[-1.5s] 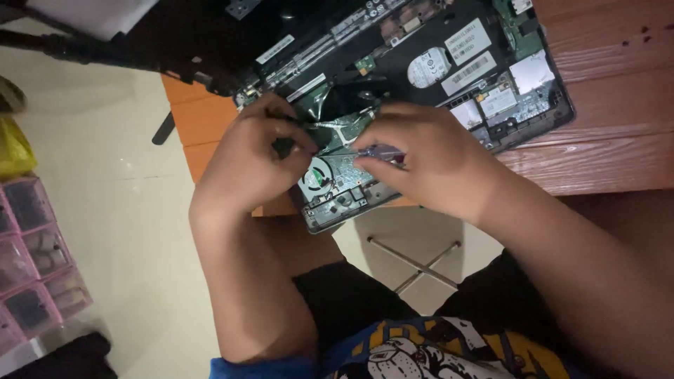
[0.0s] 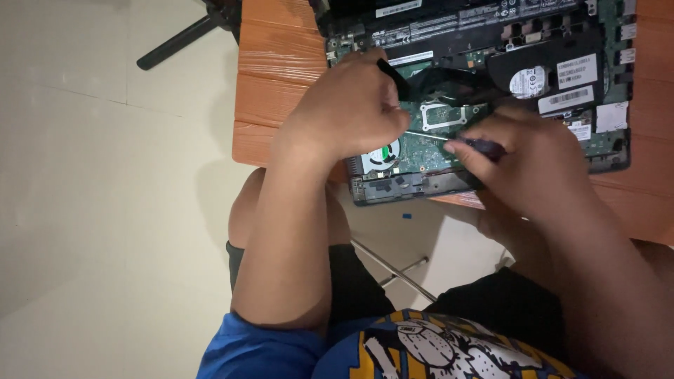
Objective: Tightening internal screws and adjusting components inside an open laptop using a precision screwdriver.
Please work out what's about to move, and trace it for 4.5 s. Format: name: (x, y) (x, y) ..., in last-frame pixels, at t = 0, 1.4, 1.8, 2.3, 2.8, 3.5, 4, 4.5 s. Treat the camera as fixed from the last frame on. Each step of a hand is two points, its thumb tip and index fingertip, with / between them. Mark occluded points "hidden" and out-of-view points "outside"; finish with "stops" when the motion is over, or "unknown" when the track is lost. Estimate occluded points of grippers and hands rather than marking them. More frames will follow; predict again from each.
small screwdriver with translucent blue handle: (453, 141) (433, 148) stops
long screwdriver with clear purple handle: hidden hidden outside outside (645, 56) (464, 107) (437, 158) (448, 149)
black plastic insulating sheet: (437, 82) (441, 43) (442, 33) (442, 29) (444, 28) (428, 34) stops
left hand: (396, 116)/(381, 136) (400, 87)/(406, 94) (387, 78)/(398, 84) (400, 68)/(385, 99) (389, 68)/(397, 79) (370, 74)/(398, 74) (369, 74)/(397, 76) (383, 80)/(398, 77)
right hand: (452, 152)/(466, 145) (537, 96)/(537, 99) outside outside outside (488, 95)/(486, 96) (439, 174)/(449, 191) (450, 154)/(462, 155)

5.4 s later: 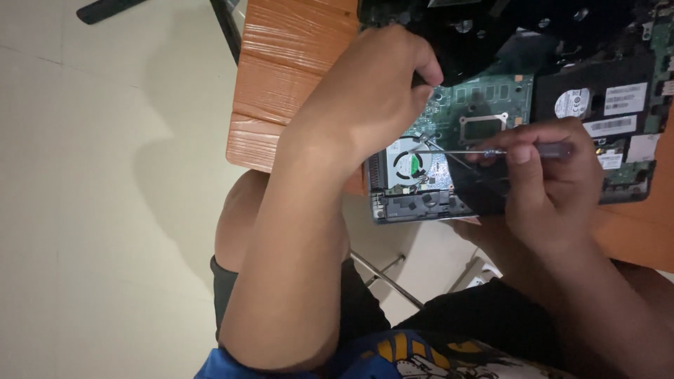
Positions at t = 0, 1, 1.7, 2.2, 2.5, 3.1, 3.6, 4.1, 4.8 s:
long screwdriver with clear purple handle: (491, 153) (477, 189) (462, 186) (461, 189) (464, 193) (470, 194) (470, 192) stops
left hand: (426, 84)/(439, 88) (417, 86)/(429, 108) (419, 85)/(433, 103) (414, 86)/(419, 111) (416, 85)/(429, 105) (414, 86)/(412, 109) (414, 85)/(428, 106) (412, 88)/(420, 109) (411, 88)/(426, 107)
right hand: (516, 144)/(515, 142) (486, 207)/(480, 191) (461, 213)/(464, 192) (463, 215)/(463, 193) (461, 211)/(464, 195) (472, 212)/(472, 195) (479, 218)/(469, 195) (463, 210)/(464, 191) (462, 210)/(469, 191)

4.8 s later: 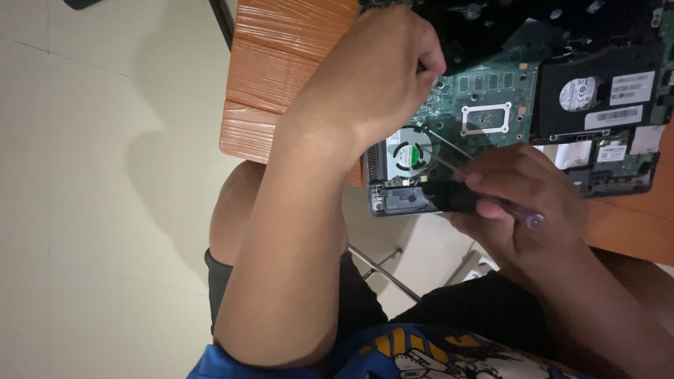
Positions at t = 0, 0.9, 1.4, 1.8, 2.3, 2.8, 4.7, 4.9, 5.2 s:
black plastic insulating sheet: (487, 27) (486, 29) (486, 29) (485, 28) (486, 27) (485, 29) (525, 38) stops
left hand: (414, 75)/(429, 95) (420, 71)/(432, 94) (413, 72)/(429, 96) (413, 72)/(428, 96) (414, 74)/(429, 94) (415, 74)/(430, 93) (476, 42)/(415, 94) stops
right hand: (465, 203)/(473, 183) (466, 201)/(466, 184) (481, 207)/(472, 185) (466, 201)/(468, 184) (482, 205)/(469, 183) (475, 205)/(466, 184) unknown

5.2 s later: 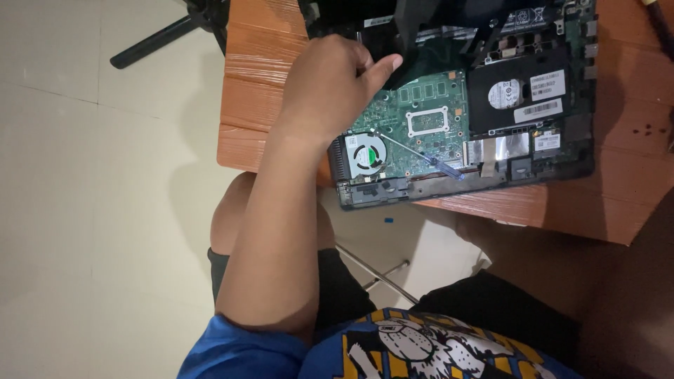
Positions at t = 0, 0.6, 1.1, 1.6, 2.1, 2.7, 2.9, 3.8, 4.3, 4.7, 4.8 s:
small screwdriver with translucent blue handle: (424, 157) (424, 157) (424, 157) (424, 157) (424, 157) (417, 152) (417, 151) (434, 141) stops
long screwdriver with clear purple handle: hidden outside (643, 29) (608, 36) (599, 43) stops
black plastic insulating sheet: (431, 51) (440, 43) (437, 45) (426, 49) (426, 48) (430, 50) (430, 50) (430, 52) (430, 52) (423, 52) (414, 54)
left hand: (398, 57)/(352, 99) (393, 57)/(359, 98) (393, 59)/(353, 101) (391, 64)/(344, 98) (376, 90)/(376, 100) (378, 102)/(376, 105) (376, 103)/(376, 106) (377, 105)/(376, 103) (378, 105)/(375, 103) (373, 102)/(375, 106) (377, 100)/(369, 111)

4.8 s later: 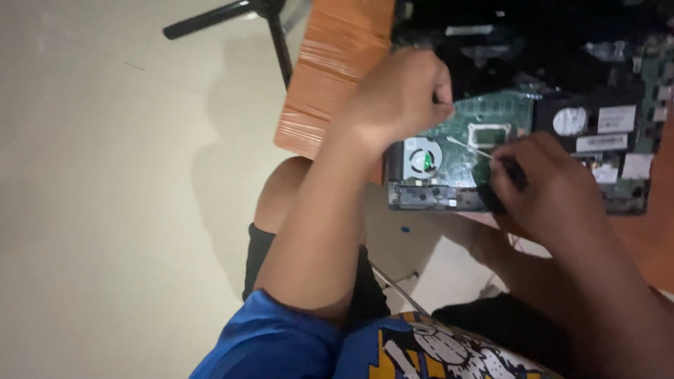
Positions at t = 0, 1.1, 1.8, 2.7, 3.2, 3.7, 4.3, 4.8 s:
black plastic insulating sheet: (495, 69) (513, 71) stops
right hand: (499, 165)/(497, 156) (493, 158)/(497, 153) (500, 154)/(500, 153) stops

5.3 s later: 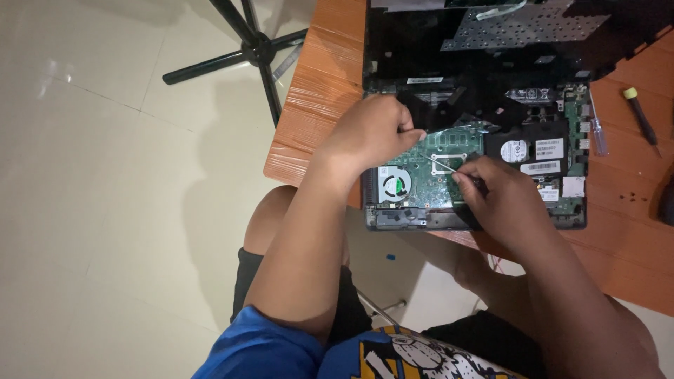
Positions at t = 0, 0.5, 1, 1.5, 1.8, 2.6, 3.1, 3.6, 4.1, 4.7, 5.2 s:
small screwdriver with translucent blue handle: (457, 173) (457, 172) (454, 171) (473, 173) (480, 174) (467, 162) (465, 161) (481, 161) (605, 170) (668, 130) (652, 123)
left hand: (413, 136)/(409, 144) (411, 134)/(407, 144) (414, 132)/(409, 145) (424, 129)/(390, 147) (425, 131)/(388, 146) (416, 147)/(409, 150) (415, 145)/(409, 150) (421, 140)/(406, 147) (424, 132)/(399, 144) (422, 132)/(408, 145) (422, 132)/(407, 145)
right hand: (458, 177)/(461, 174) (458, 177)/(461, 174) (457, 180)/(460, 174) (487, 180)/(476, 171) (485, 174)/(489, 172) (482, 157)/(475, 157) (483, 158)/(472, 156) (498, 155)/(490, 155) (652, 130)/(610, 150) outside (673, 110)/(665, 114)

